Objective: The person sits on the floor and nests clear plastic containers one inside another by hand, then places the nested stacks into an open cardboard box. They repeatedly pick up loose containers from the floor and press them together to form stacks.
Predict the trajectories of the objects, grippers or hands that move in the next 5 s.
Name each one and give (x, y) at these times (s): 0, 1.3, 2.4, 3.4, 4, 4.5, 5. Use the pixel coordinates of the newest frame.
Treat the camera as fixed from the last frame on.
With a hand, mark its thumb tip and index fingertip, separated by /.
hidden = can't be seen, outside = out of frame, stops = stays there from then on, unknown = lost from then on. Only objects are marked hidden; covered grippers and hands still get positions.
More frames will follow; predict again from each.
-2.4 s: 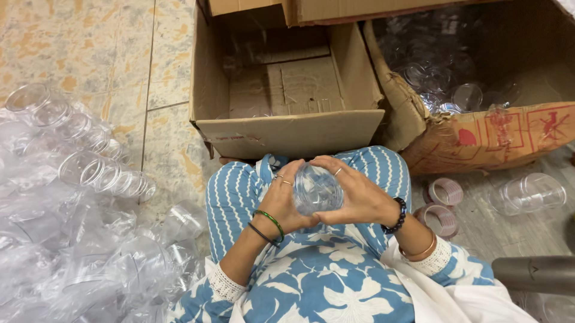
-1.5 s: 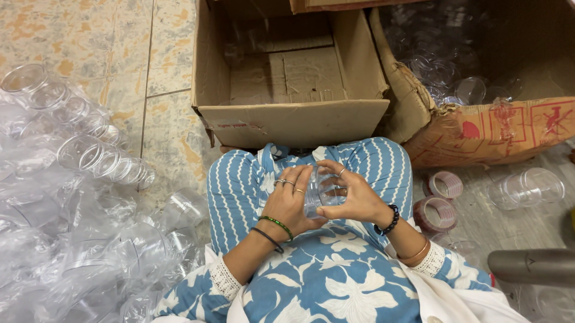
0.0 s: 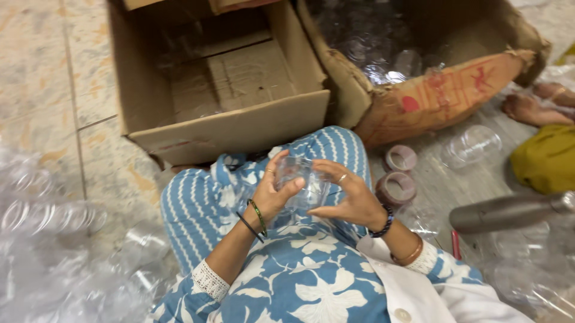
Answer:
clear plastic container with lid: (301, 184) (475, 138) (475, 138) hidden hidden hidden hidden
clear plastic container: hidden (259, 205) (257, 207) (186, 171) (234, 175) (244, 183) (262, 205)
round clear plastic lid: hidden hidden (331, 157) (304, 155) (275, 215) (324, 183) (283, 195)
left hand: (302, 183)/(287, 152) (255, 160)/(258, 152) (247, 215)/(241, 221) (180, 186)/(186, 189) (241, 199)/(209, 165) (266, 203)/(218, 163) (282, 226)/(253, 174)
right hand: (313, 215)/(315, 168) (285, 176)/(281, 162) (320, 176)/(333, 132) (300, 179)/(308, 130) (281, 235)/(279, 192) (322, 213)/(316, 157) (281, 226)/(267, 168)

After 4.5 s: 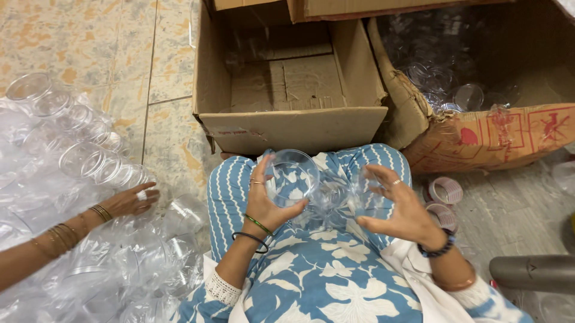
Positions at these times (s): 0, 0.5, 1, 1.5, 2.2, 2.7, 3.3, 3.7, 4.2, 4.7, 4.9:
clear plastic container: (291, 178) (307, 200) (314, 207) (358, 183) (452, 197) (511, 205) stops
round clear plastic lid: (366, 196) (323, 197) (327, 204) (375, 182) hidden hidden hidden hidden hidden hidden hidden
clear plastic container: hidden hidden hidden hidden hidden hidden hidden hidden (277, 228) (281, 228) (310, 242)
left hand: (304, 202)/(268, 156) (315, 228)/(299, 171) (318, 230)/(300, 180) (346, 226)/(332, 168) (141, 192)/(171, 177) (99, 206)/(109, 198) (304, 200)/(271, 151) (238, 188)/(241, 174) (290, 243)/(260, 209) (253, 221)/(287, 196) (296, 224)/(311, 208)
right hand: (358, 224)/(362, 169) (317, 226)/(314, 169) (318, 231)/(316, 178) (393, 193)/(379, 164) (498, 197)/(502, 201) (347, 181)/(350, 167) (336, 167)/(335, 163) (280, 210)/(284, 203) (307, 218)/(302, 209) (378, 180)/(371, 162) (351, 195)/(353, 172)

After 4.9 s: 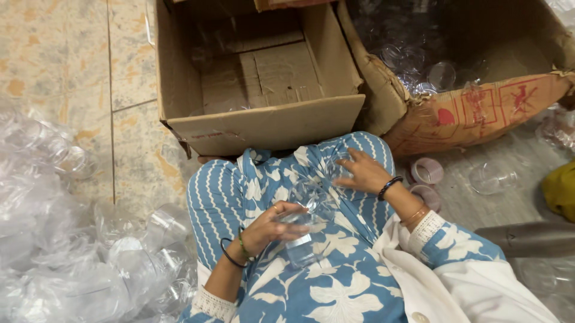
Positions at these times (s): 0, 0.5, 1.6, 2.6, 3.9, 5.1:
clear plastic container: (301, 240) (253, 207) (283, 198) (286, 195) (500, 183) (515, 170)
round clear plastic lid: (342, 169) (339, 173) (305, 194) (298, 192) hidden hidden
left hand: (285, 224)/(298, 204) (230, 192)/(258, 174) (255, 181)/(268, 166) (303, 224)/(275, 171) (256, 195)/(244, 183) (325, 222)/(318, 209)
right hand: (337, 185)/(337, 161) (339, 192)/(341, 161) (300, 227)/(291, 166) (305, 205)/(296, 164) (481, 167)/(522, 166) (376, 174)/(381, 158)

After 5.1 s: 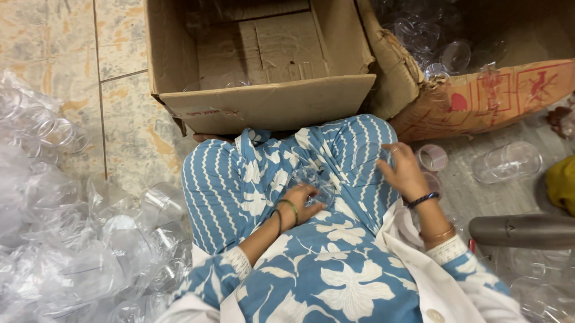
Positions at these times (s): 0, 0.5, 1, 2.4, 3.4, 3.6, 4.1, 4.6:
clear plastic container: (312, 182) (282, 171) (283, 177) (347, 177) (383, 168) (469, 146) (516, 153) (497, 159)
round clear plastic lid: (369, 161) (374, 161) (365, 156) (364, 176) (385, 171) hidden hidden hidden
left hand: (323, 206)/(316, 192) (288, 198)/(287, 182) (295, 207)/(259, 152) (343, 208)/(344, 150) (367, 200)/(373, 145) (383, 210)/(393, 154) (273, 160)/(263, 147) (283, 184)/(277, 182)
right hand: (378, 159)/(385, 142) (297, 159)/(288, 143) (343, 166)/(360, 132) (348, 198)/(357, 154) (361, 191)/(382, 149) (444, 153)/(484, 143) (492, 143)/(519, 141) (301, 193)/(298, 168)

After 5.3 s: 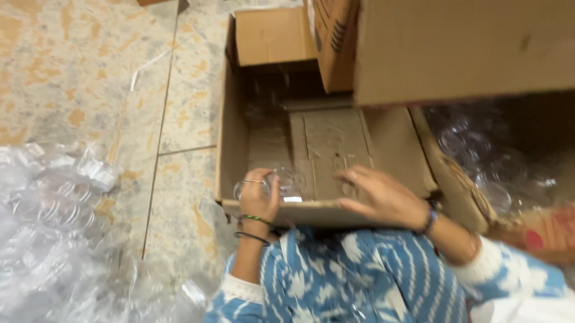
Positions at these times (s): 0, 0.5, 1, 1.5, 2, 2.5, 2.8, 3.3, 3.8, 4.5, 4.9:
clear plastic container: hidden hidden (297, 117) (279, 128) (335, 146) (356, 147) (345, 153) (347, 164) (341, 259) hidden hidden
clear plastic container: hidden hidden hidden hidden (270, 135) (280, 146) (273, 156) (253, 168) (282, 224) (326, 172) (315, 175)
left hand: (279, 177)/(274, 173) (301, 195)/(293, 207) (309, 212)/(294, 218) (310, 221)/(294, 227) (303, 206)/(291, 207) (297, 167)/(288, 150) (281, 165)/(279, 152) (255, 186)/(251, 174) (296, 229)/(294, 224) (302, 164)/(298, 164) (301, 169)/(295, 170)
right hand: (344, 206)/(341, 181) (273, 108)/(274, 101) (273, 140)/(274, 133) (294, 142)/(294, 140) (342, 160)/(341, 150) (350, 164)/(352, 145) (340, 161)/(341, 146) (364, 190)/(356, 174) (360, 274)/(355, 246) (458, 138)/(478, 117) (431, 144)/(447, 129)

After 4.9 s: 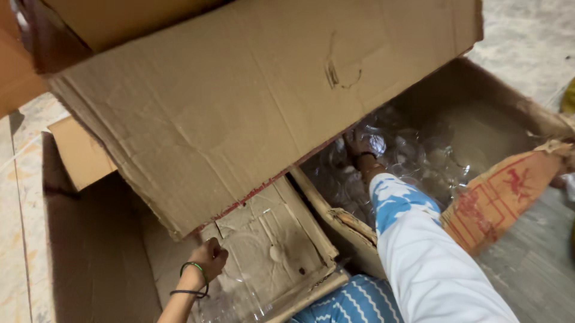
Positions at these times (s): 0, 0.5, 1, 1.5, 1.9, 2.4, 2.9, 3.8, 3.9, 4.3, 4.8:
clear plastic container: (241, 249) (225, 244) (238, 237) (243, 242) (236, 243) (213, 218) outside outside outside outside outside
bunch of clear plastic lids: hidden hidden hidden hidden (332, 165) (493, 271) (311, 320) hidden hidden hidden hidden
round clear plastic lid: hidden hidden hidden hidden hidden hidden hidden (359, 314) (356, 321) outside outside
left hand: (225, 248)/(220, 252) (210, 242)/(204, 246) (220, 235)/(215, 235) (231, 238)/(224, 234) (231, 235)/(221, 226) (205, 211)/(189, 207) outside outside outside outside outside
right hand: (339, 153)/(345, 132) (346, 137)/(348, 130) (336, 187)/(336, 177) (329, 194)/(326, 180) (333, 185)/(328, 166) (486, 290)/(483, 231) (330, 317)/(324, 296) outside/(356, 299) outside/(351, 294) outside outside

